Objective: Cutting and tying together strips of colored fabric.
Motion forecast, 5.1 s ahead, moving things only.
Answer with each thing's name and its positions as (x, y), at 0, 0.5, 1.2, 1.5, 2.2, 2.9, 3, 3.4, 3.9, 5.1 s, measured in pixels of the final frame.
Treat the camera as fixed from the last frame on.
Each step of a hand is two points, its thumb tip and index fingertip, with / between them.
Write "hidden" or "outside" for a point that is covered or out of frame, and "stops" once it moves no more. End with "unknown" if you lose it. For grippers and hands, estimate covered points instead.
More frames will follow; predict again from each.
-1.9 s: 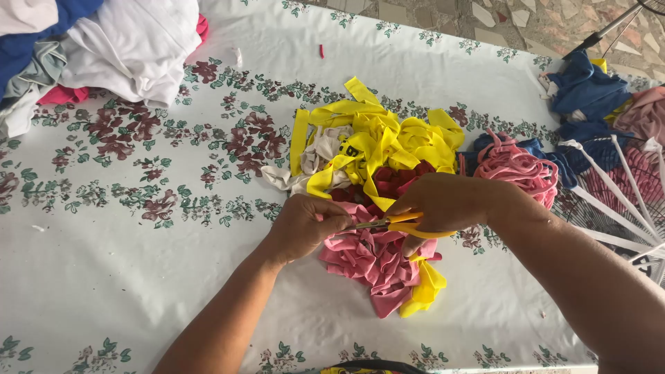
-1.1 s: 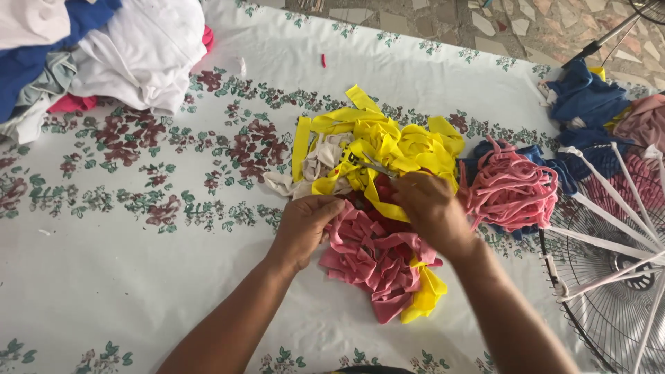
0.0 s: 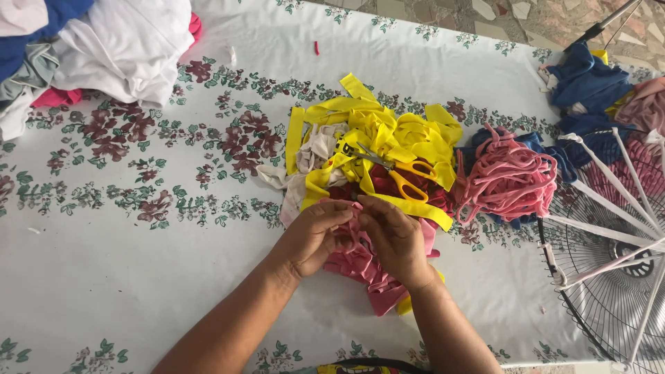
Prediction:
thin pink fabric strip: (354, 212) (357, 214) (334, 216) (349, 193) (346, 213) (353, 188) (345, 201) (351, 212) (350, 196) (269, 179)
left hand: (353, 212)/(359, 210) (366, 235)/(360, 234) (294, 174)/(293, 184) (254, 153)/(259, 160) (341, 204)/(339, 206) (275, 176)/(270, 178) (301, 184)/(298, 182) (350, 209)/(341, 212) (299, 181)/(294, 185) (244, 153)/(245, 158)
right hand: (358, 220)/(359, 201) (362, 226)/(363, 216) (358, 218)/(352, 229) (442, 186)/(445, 199) (339, 226)/(348, 249) (432, 188)/(435, 199) (386, 207)/(390, 211) (352, 221)/(353, 246) (414, 190)/(412, 205) (347, 230)/(337, 218)

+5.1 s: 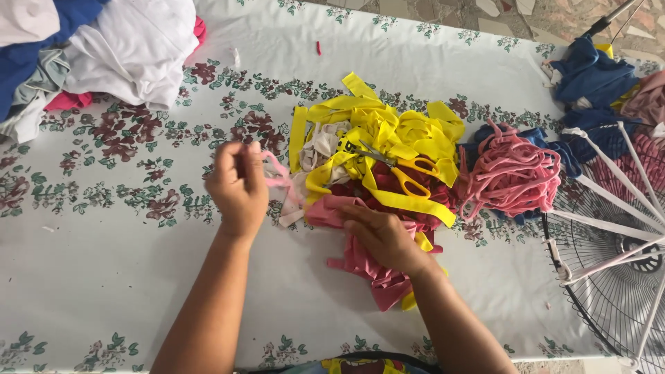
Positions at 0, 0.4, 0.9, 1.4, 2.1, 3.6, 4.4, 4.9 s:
thin pink fabric strip: (279, 175) (239, 155) (259, 171) (268, 178) (282, 188) (291, 196) stops
flat pink fabric strip: (332, 210) (336, 211) (345, 208) (360, 199) (352, 221) (364, 223) (372, 224) (374, 221)
left hand: (255, 149)/(256, 153) (319, 175)/(311, 176) (316, 172)/(318, 180) (335, 183)/(331, 177) (346, 195)/(346, 192) (371, 232)/(359, 214) (373, 238)/(363, 220) (376, 233)/(365, 222)
right hand: (353, 227)/(344, 214) (344, 211)/(347, 206) (352, 206)/(349, 206) (371, 199)/(365, 203) (364, 223)/(365, 205) (377, 231)/(380, 217) (382, 228)/(385, 200) (380, 223)/(387, 198)

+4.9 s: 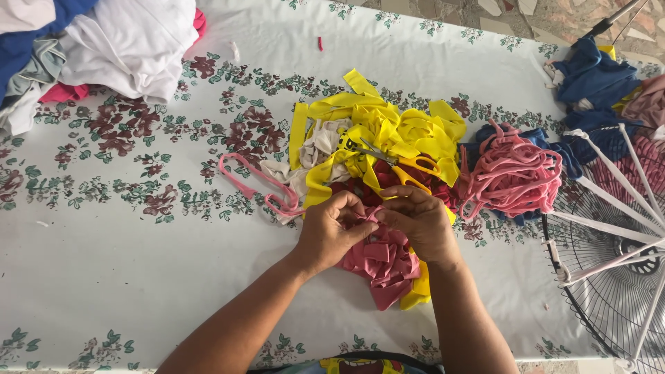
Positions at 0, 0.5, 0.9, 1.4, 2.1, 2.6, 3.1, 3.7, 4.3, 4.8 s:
flat pink fabric strip: (371, 216) (375, 217) (374, 216) (376, 215) (383, 218) (375, 213) (373, 211) (365, 214) (356, 220) (355, 217)
left hand: (373, 228)/(362, 217) (373, 229)/(366, 219) (370, 219)/(360, 206) (376, 232)/(366, 220) (368, 235)/(363, 227) (375, 227)/(363, 215) (369, 227)/(357, 211) (369, 223)/(357, 212) (363, 207)/(351, 201) (356, 206)/(346, 201)
right hand: (377, 218)/(384, 192) (379, 217)/(383, 197) (386, 210)/(386, 199) (389, 207)/(391, 198) (385, 222)/(390, 198) (377, 222)/(381, 200) (374, 221)/(377, 201) (371, 212)/(375, 202) (368, 211)/(367, 204) (368, 211)/(366, 208)

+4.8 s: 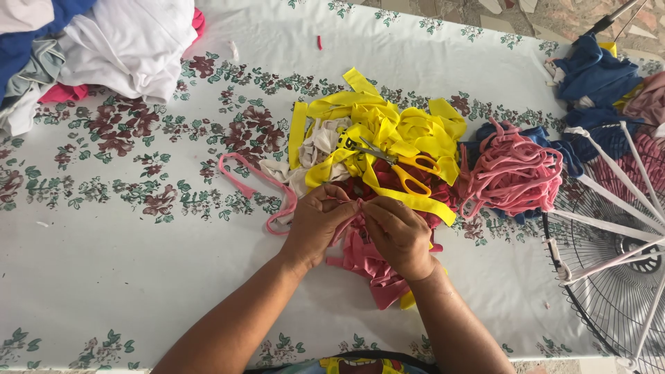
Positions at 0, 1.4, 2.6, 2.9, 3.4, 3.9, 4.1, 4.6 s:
yellow-handled scissors: (398, 162) (394, 164) (406, 218) (405, 218) (405, 222) (399, 225) stops
left hand: (355, 204)/(344, 200) (359, 208)/(346, 197) (361, 215)/(352, 203) (361, 217)/(350, 205) (362, 225)/(353, 211) (361, 228)/(351, 216) stops
right hand: (367, 210)/(364, 206) (395, 183)/(396, 156) (424, 251)/(399, 214) (425, 247)/(401, 214) (424, 246)/(397, 219) (418, 253)/(394, 224) stops

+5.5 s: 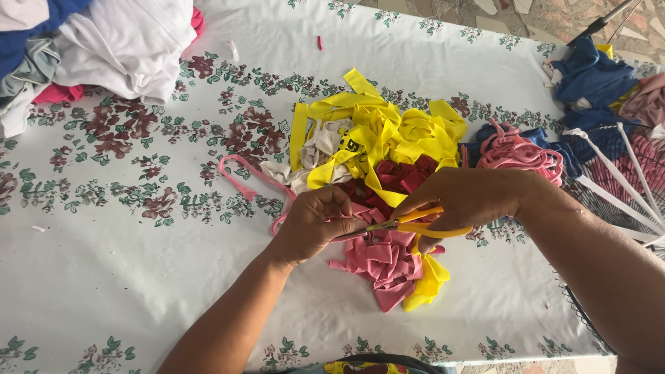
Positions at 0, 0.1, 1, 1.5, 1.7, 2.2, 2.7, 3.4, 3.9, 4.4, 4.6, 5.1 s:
yellow-handled scissors: (399, 223) (400, 223) (398, 221) (405, 158) stops
thin pink fabric strip: (288, 192) (288, 192) (286, 192) (273, 186) (275, 185) (283, 190) (284, 194) (287, 197) (289, 198) (282, 194) stops
flat pink fabric strip: (364, 214) (364, 214) (362, 214) (337, 211) (338, 209) (354, 209) (354, 211) (355, 220) (368, 210) (357, 221) (355, 221) (350, 216)
left hand: (361, 226)/(348, 215) (362, 225)/(348, 215) (358, 220)/(345, 211) (345, 190)/(330, 190) (347, 189)/(330, 188) (362, 207)/(345, 197) (365, 214)/(349, 206) (365, 223)/(358, 220) (364, 216)/(350, 212) (350, 207)/(348, 202) (348, 201)/(347, 195) (351, 202)/(353, 195)
right hand: (418, 248)/(393, 222) (418, 249)/(393, 222) (422, 243)/(396, 215) (417, 179)/(417, 166) (377, 195)/(376, 179) (369, 205)/(367, 201) (367, 206)/(362, 208) (369, 213)/(358, 213) (375, 206)/(369, 205) (377, 209)/(374, 211) (367, 217)/(365, 217) (357, 221)/(359, 219)

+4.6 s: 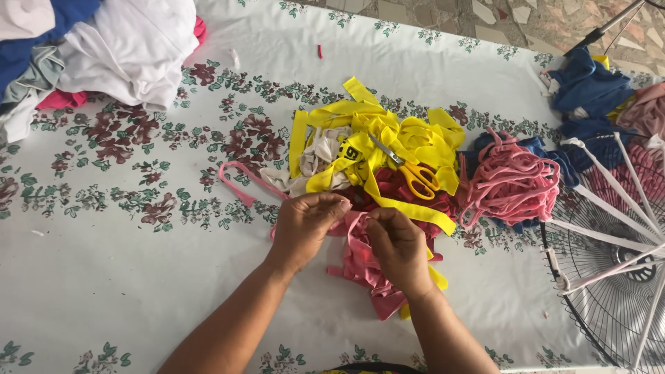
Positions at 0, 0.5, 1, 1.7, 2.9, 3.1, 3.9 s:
flat pink fabric strip: (355, 226) (351, 222) (357, 227) (372, 217) (360, 220) (361, 218) (369, 224)
left hand: (349, 207)/(348, 201) (352, 208)/(354, 201) (354, 218)/(357, 186) (369, 228)/(383, 211) (356, 225)/(348, 192) (357, 226)/(349, 193) (365, 226)/(360, 196)

